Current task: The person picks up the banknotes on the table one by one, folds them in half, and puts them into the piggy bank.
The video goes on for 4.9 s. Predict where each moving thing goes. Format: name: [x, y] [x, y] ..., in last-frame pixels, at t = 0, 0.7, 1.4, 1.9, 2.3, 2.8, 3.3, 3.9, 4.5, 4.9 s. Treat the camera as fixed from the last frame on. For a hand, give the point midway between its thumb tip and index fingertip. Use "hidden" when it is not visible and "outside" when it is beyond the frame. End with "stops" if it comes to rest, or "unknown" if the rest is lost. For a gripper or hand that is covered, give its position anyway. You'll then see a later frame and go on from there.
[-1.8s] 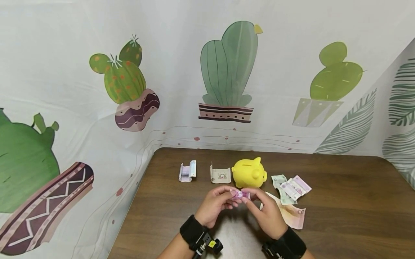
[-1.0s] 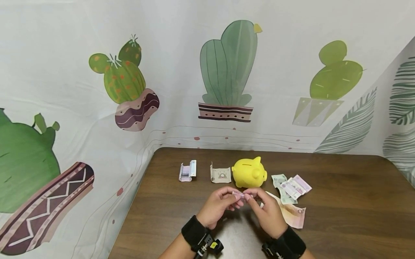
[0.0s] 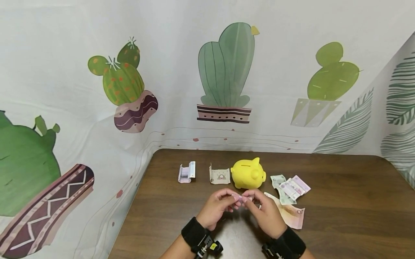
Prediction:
purple-pink banknote: [241, 199] [242, 198] [248, 184] [253, 172] [254, 166] [253, 164] stops
right hand: [240, 197] [241, 196] [247, 184] [251, 171] [252, 165] [250, 164] [247, 164] [244, 165] [246, 162] [247, 169]

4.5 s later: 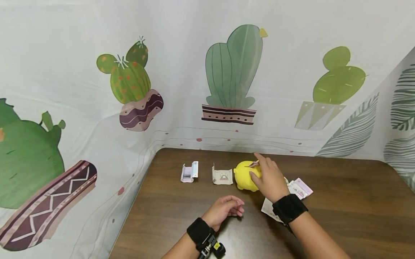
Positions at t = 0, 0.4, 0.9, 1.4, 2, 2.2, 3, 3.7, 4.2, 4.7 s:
right hand: [249, 163] [250, 171] [249, 172] [248, 173] [248, 174] [248, 174] [246, 169] [246, 169] [250, 171] [261, 182]

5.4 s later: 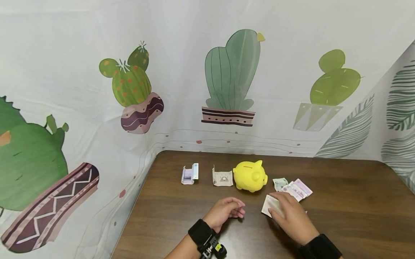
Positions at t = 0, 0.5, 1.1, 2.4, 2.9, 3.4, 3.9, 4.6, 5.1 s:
beige and orange banknote: [270, 206] [275, 209] [277, 209] [278, 203] [281, 206] [276, 201] [267, 196] [247, 189] [238, 188]
left hand: [240, 205] [240, 205] [240, 204] [240, 204] [240, 204] [240, 204] [245, 204] [240, 194] [232, 190]
right hand: [267, 201] [274, 211] [276, 214] [279, 210] [281, 202] [279, 197] [274, 193] [254, 189] [244, 188]

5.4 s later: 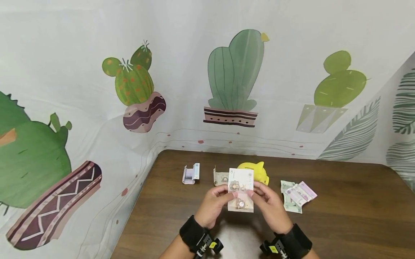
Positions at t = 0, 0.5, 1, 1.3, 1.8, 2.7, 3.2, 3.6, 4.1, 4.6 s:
left hand: [234, 193] [237, 195] [235, 190] [231, 185] [232, 185] [233, 190] [233, 191] [236, 193] [234, 191] [236, 194]

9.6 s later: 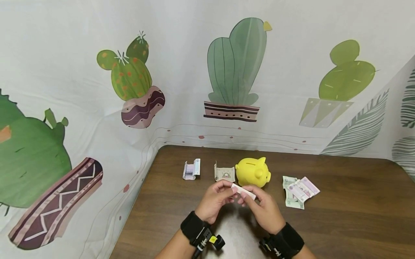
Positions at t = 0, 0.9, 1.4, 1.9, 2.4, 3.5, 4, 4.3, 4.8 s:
beige and orange banknote: [243, 191] [242, 191] [243, 194] [246, 188] [255, 174] [260, 163] [259, 163] stops
right hand: [237, 193] [236, 193] [236, 194] [241, 189] [249, 174] [255, 162] [253, 163] stops

